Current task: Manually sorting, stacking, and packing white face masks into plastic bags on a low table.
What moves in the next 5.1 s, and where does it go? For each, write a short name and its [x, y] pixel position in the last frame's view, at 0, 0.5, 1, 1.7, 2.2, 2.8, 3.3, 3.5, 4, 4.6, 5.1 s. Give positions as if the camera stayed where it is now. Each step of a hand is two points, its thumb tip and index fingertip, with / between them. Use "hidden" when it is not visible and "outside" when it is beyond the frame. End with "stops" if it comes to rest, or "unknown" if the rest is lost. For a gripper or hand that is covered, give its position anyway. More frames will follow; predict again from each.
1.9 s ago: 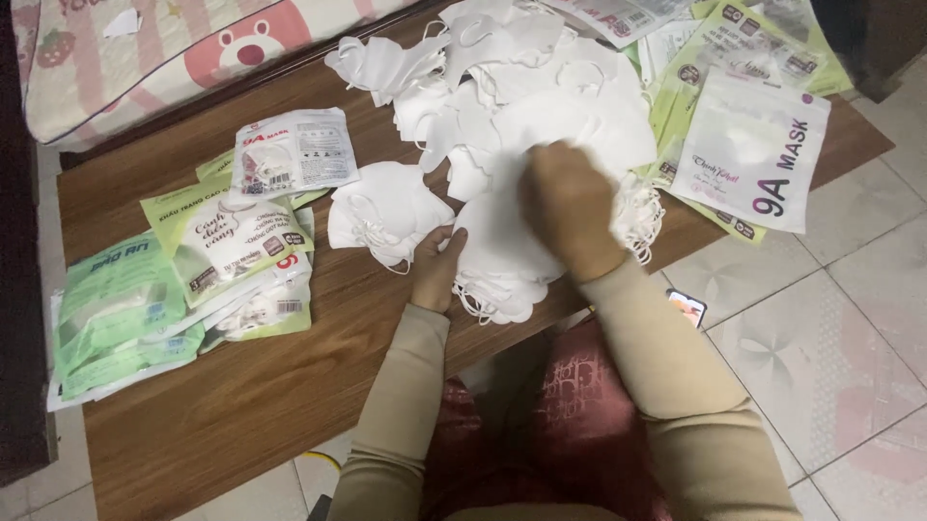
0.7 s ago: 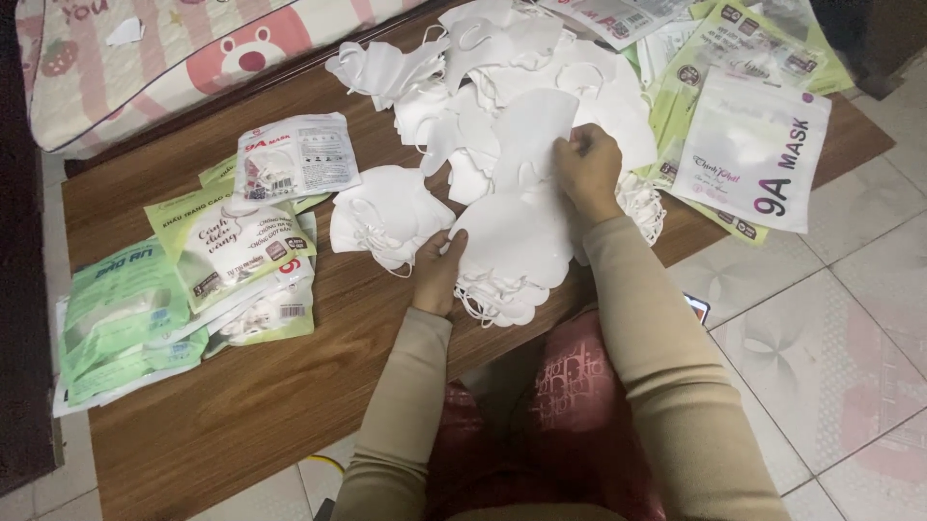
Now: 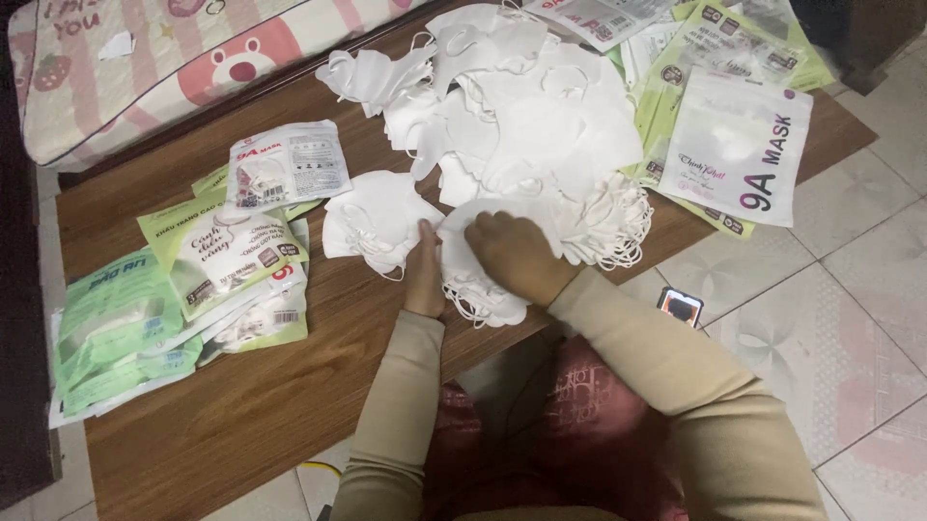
white face mask: [475, 232] [501, 234] [501, 234] hidden hidden hidden hidden hidden hidden hidden hidden
white face mask: hidden [531, 139] [547, 118] [477, 231] [507, 232] hidden hidden hidden hidden hidden hidden
white face mask: hidden hidden hidden [590, 132] [581, 133] [493, 214] [501, 245] stops
bunch of white face masks: hidden hidden hidden hidden hidden hidden [569, 124] [568, 117] [555, 128] [571, 167] [570, 167]
left hand: [419, 217]/[439, 238] [455, 234]/[455, 237] [462, 245]/[452, 218] [442, 231]/[454, 235] [454, 234]/[457, 237] [427, 221]/[443, 221] [458, 238]/[454, 231] [460, 238]/[456, 232] stops
right hand: [482, 240]/[480, 242] [562, 143]/[593, 126] [577, 107]/[580, 109] [474, 225]/[467, 211] [580, 139]/[616, 107] [510, 205]/[522, 208] [526, 177]/[512, 153] [516, 165]/[510, 147] [591, 88]/[608, 59] [596, 171]/[592, 148] [599, 130]/[598, 114]

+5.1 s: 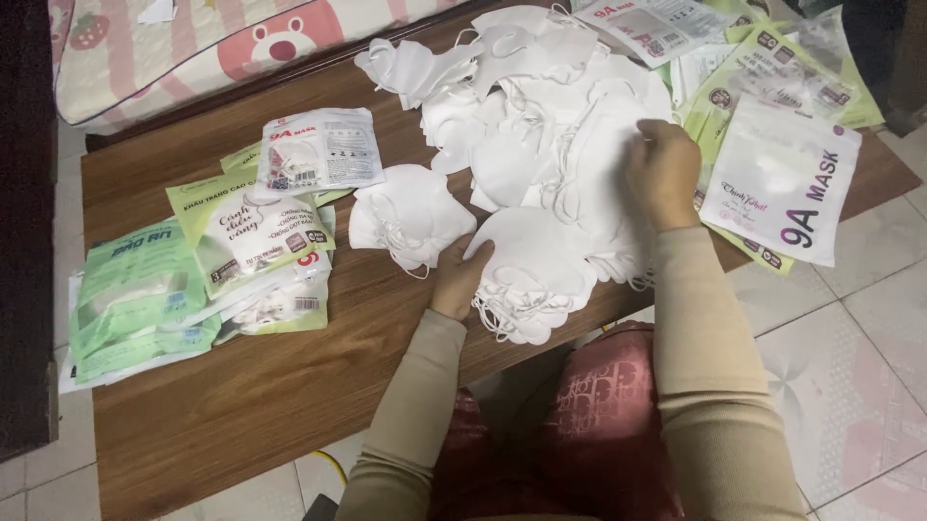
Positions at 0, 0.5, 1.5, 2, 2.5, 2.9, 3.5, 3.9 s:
white face mask: [611, 162] [615, 165] [531, 252] [531, 252] hidden hidden hidden hidden
white face mask: hidden hidden [605, 151] [603, 147] [533, 234] [526, 253] [526, 253] hidden
white face mask: hidden hidden hidden hidden [611, 135] [611, 135] [578, 131] [490, 184]
left hand: [492, 241]/[488, 236] [491, 239]/[488, 234] [492, 241]/[488, 235] [487, 239]/[485, 232] [461, 228]/[483, 230] [492, 243]/[469, 215] [481, 246]/[481, 228] [435, 218]/[450, 212]
right hand: [640, 141]/[639, 125] [647, 154]/[663, 140] [615, 164]/[654, 132] [652, 126]/[657, 126] [552, 195]/[554, 179] [597, 166]/[595, 154] [608, 136]/[615, 120] [510, 176]/[518, 148]

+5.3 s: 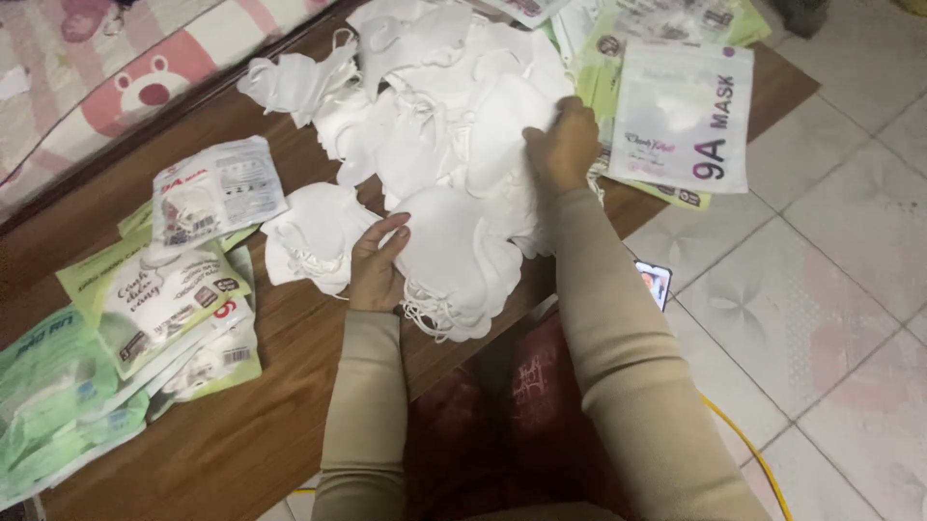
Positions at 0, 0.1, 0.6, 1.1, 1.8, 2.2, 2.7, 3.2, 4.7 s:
white face mask: [507, 130] [502, 129] [498, 105] [436, 190] [442, 198] [433, 238] [433, 238] hidden hidden
white face mask: hidden hidden hidden hidden hidden [500, 112] [497, 125] [426, 218] [428, 226]
left hand: [404, 234]/[403, 219] [404, 235]/[403, 219] [391, 232]/[397, 220] [375, 221]/[392, 220] [366, 215]/[386, 212] [397, 228]/[368, 198] [401, 228]/[396, 215] [368, 214]/[391, 212] [382, 220]/[391, 211]
right hand: [532, 133]/[560, 107] [530, 134]/[555, 115] [540, 94]/[548, 66] [473, 138]/[470, 125] [465, 138]/[466, 133] [465, 152]/[465, 145] [525, 120]/[536, 117] [441, 184]/[440, 174] [462, 157]/[461, 144]

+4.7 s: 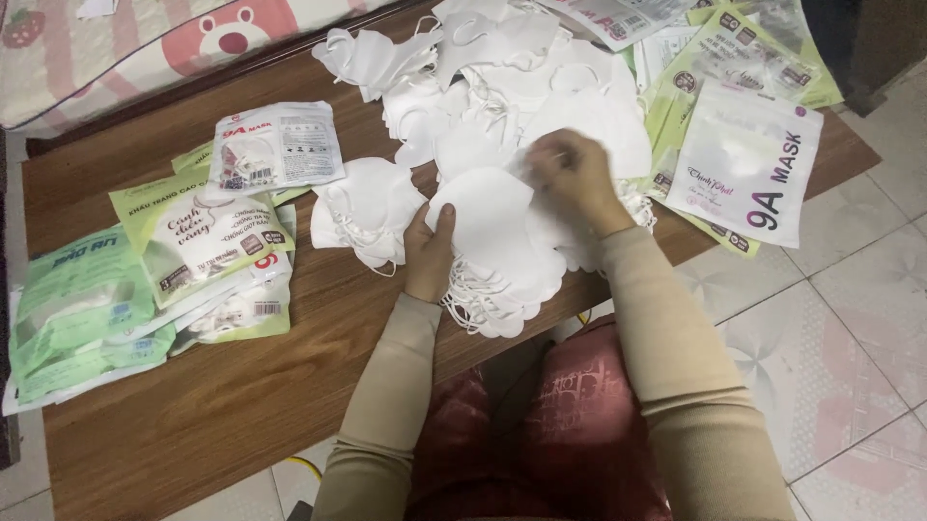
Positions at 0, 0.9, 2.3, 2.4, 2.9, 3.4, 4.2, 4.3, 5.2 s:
white face mask: hidden [578, 139] [579, 132] [579, 115] [489, 214] [380, 188] [322, 194] [325, 196] [392, 197]
thick stack of white face masks: [501, 263] [501, 263] [501, 263] [501, 263] [501, 263] [481, 261] [533, 123] [538, 127] [552, 123]
white face mask: hidden hidden hidden hidden hidden hidden [473, 271] [473, 271] [505, 211]
left hand: [446, 205]/[455, 199] [450, 206]/[459, 206] [466, 217]/[471, 203] [467, 216]/[472, 205] [460, 209]/[464, 205] [364, 203]/[360, 187] [295, 208]/[292, 199] [296, 207]/[294, 199] [353, 206]/[347, 188]
right hand: [532, 159]/[534, 146] [591, 164]/[597, 153] [601, 143]/[612, 134] [622, 110]/[625, 106] [505, 193]/[500, 181] [474, 331]/[465, 230] [578, 174]/[559, 108] [581, 160]/[564, 94] [544, 199]/[542, 172]

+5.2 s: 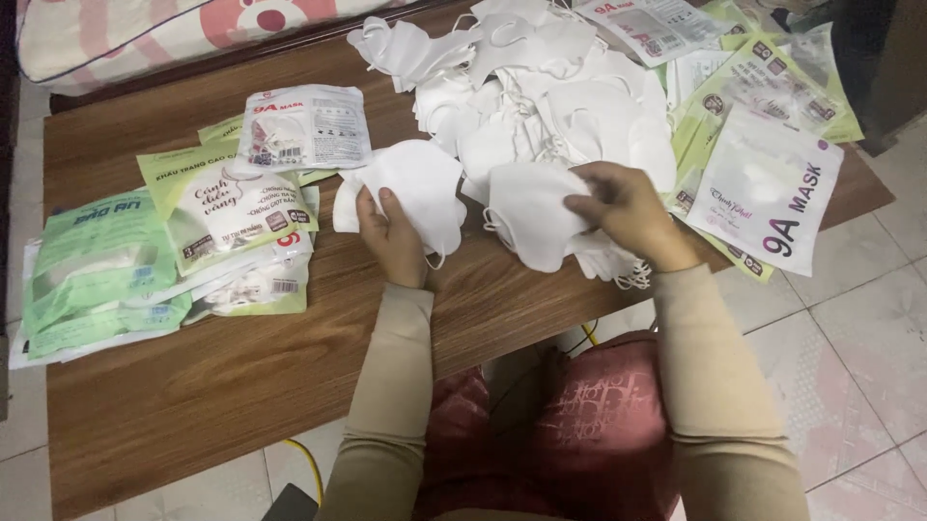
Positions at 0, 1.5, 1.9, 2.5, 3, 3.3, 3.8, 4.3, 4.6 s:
white face mask: [420, 188] [498, 232] [514, 240] [501, 281] [510, 276] [510, 271] hidden hidden hidden
white face mask: [536, 211] [512, 239] [521, 250] hidden hidden hidden hidden hidden hidden
white face mask: hidden hidden hidden [406, 194] [408, 186] [472, 206] [513, 244] [526, 259] [503, 288]
left hand: [381, 193]/[377, 175] [452, 202]/[470, 203] [452, 200]/[472, 204] [489, 232]/[479, 218] [499, 223]/[488, 198] [485, 214]/[478, 189] [488, 211]/[461, 185] [481, 218]/[479, 190] [462, 207]/[479, 194]
right hand: [572, 204]/[571, 177] [539, 236]/[544, 206] [552, 218]/[552, 199] [452, 216]/[435, 191] [435, 173]/[431, 166] [513, 225]/[510, 206] [514, 317]/[514, 289] [428, 226]/[422, 213] [441, 197]/[438, 186]

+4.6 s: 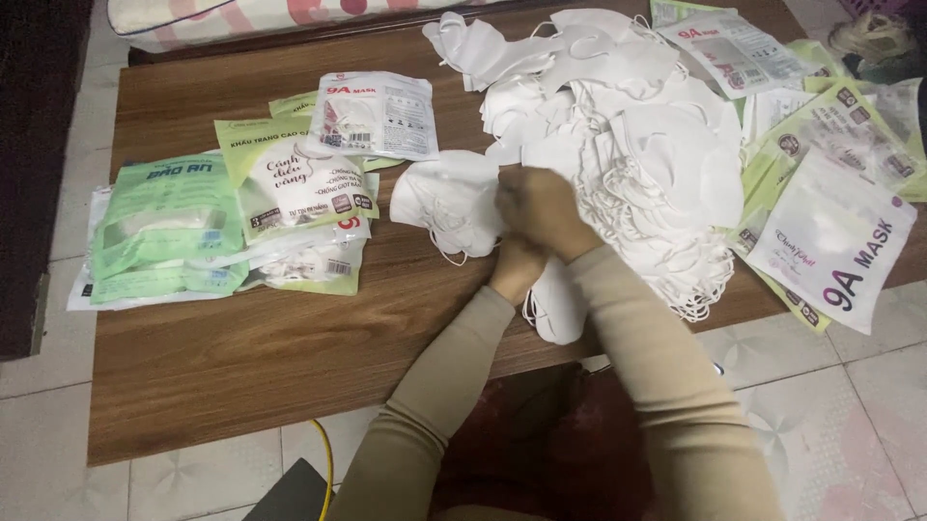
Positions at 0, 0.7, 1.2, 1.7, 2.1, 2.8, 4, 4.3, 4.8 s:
small stack of white face masks: [445, 203] [445, 203] [445, 203] [440, 184] [643, 86] [676, 160] stops
white face mask: [471, 195] [573, 250] [566, 298] [588, 263] [581, 277] [596, 263] hidden hidden hidden
white face mask: hidden hidden hidden hidden [440, 196] [430, 198] [562, 235] [557, 233] [551, 210]
left hand: [530, 210]/[544, 200] [510, 193]/[543, 205] [550, 237]/[539, 201] [549, 244]/[549, 226] [555, 245]/[569, 232] [568, 229]/[566, 223] [540, 226]/[549, 203] [537, 216]/[539, 198] [531, 199]/[531, 195]
right hand: [506, 197]/[503, 185] [566, 318]/[569, 307] [501, 232]/[504, 201] [472, 208]/[457, 177] [676, 149]/[690, 82] [459, 224]/[458, 206] [691, 163]/[694, 153] [700, 157]/[701, 143] [546, 248]/[544, 229]

